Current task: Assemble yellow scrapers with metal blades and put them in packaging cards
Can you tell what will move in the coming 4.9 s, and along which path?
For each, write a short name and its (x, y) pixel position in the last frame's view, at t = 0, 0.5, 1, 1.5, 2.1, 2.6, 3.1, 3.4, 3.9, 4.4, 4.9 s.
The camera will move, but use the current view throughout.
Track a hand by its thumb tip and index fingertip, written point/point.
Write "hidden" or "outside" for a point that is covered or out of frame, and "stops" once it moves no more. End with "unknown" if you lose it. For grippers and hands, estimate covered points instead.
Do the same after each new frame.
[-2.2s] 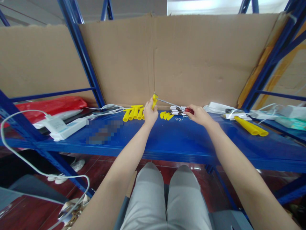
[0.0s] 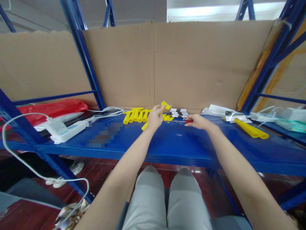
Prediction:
yellow scraper with metal blade: (156, 116) (154, 123) hidden hidden (161, 127) stops
red-handled screwdriver: (184, 121) (184, 127) (187, 127) (193, 126) (192, 125) (188, 125) stops
left hand: (160, 112)/(166, 105) (165, 120)/(172, 118) (163, 120)/(165, 118) unknown
right hand: (185, 124)/(187, 124) (185, 129)/(187, 129) (189, 130)/(190, 129) (195, 128)/(193, 128) (192, 123)/(191, 124) (192, 112)/(190, 114) (184, 111)/(183, 107) (182, 112)/(180, 112) (183, 111)/(181, 111) (182, 111)/(180, 110) (183, 109)/(180, 108)

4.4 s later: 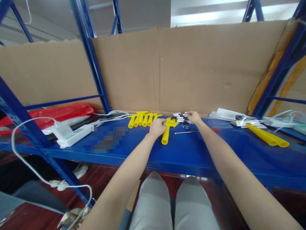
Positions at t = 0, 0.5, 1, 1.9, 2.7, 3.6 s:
black and white packaging card: (182, 114) (182, 114) (178, 112) (170, 108) (167, 112) (170, 110)
left hand: (163, 123)/(167, 121) (163, 123)/(167, 120) (163, 123)/(167, 121) (164, 110)/(162, 109) (160, 113)/(161, 114) (163, 112)/(162, 113)

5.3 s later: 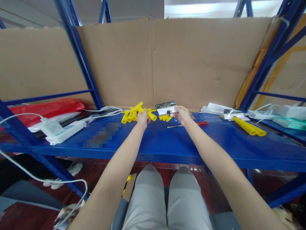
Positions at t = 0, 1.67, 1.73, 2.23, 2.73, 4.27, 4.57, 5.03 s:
yellow scraper with metal blade: (146, 112) (151, 112) (151, 112) (154, 112) (148, 111) (149, 110) stops
black and white packaging card: (166, 108) (160, 114) (159, 114) (159, 114) (157, 112) (159, 112) stops
left hand: (146, 109)/(146, 109) (155, 111)/(155, 111) (156, 112)/(155, 112) (157, 113)/(160, 112) (155, 107)/(157, 108) (156, 111)/(157, 107) (156, 112)/(156, 108) (158, 111)/(158, 107)
right hand: (175, 108)/(175, 107) (168, 110)/(168, 113) (168, 110)/(168, 113) (168, 110)/(168, 112) (161, 113)/(164, 111) (162, 113)/(165, 113) (163, 112)/(164, 113) (165, 111)/(165, 111)

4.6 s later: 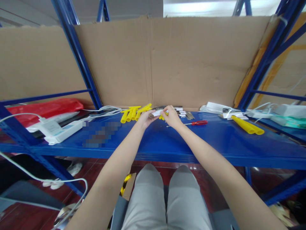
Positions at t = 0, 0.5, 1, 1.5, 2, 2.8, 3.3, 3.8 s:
yellow scraper with metal blade: (149, 109) (151, 109) (151, 110) (151, 109) (154, 105) (157, 112) (157, 115) (156, 117)
black and white packaging card: (158, 111) (159, 110) (159, 110) (160, 109) (158, 107) (154, 109) (150, 110) (148, 111)
left hand: (155, 111)/(155, 108) (157, 110)/(158, 106) (157, 112)/(158, 107) (157, 111)/(158, 107) (159, 111)/(157, 105) (154, 109)/(155, 107) (149, 109)/(148, 105) (147, 110)/(146, 107)
right hand: (162, 111)/(163, 112) (164, 110)/(164, 111) (164, 109)/(165, 110) (162, 110)/(166, 112) (160, 111)/(162, 112) (160, 112)/(161, 113) (159, 117)/(159, 118) (158, 122)/(161, 120)

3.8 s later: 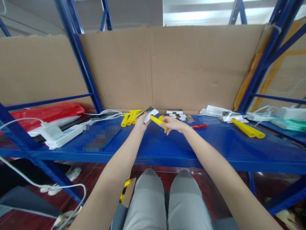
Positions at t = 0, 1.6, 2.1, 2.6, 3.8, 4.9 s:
yellow scraper with metal blade: (156, 120) (204, 107) hidden hidden (241, 126) (244, 125)
black and white packaging card: (149, 115) (199, 91) hidden hidden (228, 117) (234, 116)
left hand: (148, 114)/(147, 111) (149, 110)/(149, 110) (153, 114)/(154, 112) stops
right hand: (158, 126)/(161, 123) (198, 104)/(199, 94) unknown

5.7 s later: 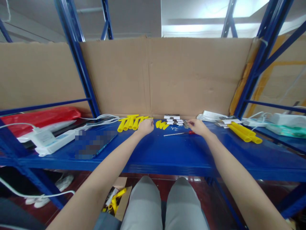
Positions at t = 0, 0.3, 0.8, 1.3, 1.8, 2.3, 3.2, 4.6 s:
yellow scraper handle: (147, 118) (147, 118) (147, 118) (150, 117) (153, 116) (168, 111) (171, 123) (154, 131)
left hand: (151, 125)/(154, 125) (146, 122)/(147, 122) (147, 124)/(145, 124) unknown
right hand: (189, 123)/(185, 124) (188, 124)/(184, 125) (188, 124)/(185, 126) (188, 124)/(185, 127) (188, 124)/(185, 126) (187, 118)/(184, 121) (181, 119)/(176, 120) (185, 122)/(189, 122)

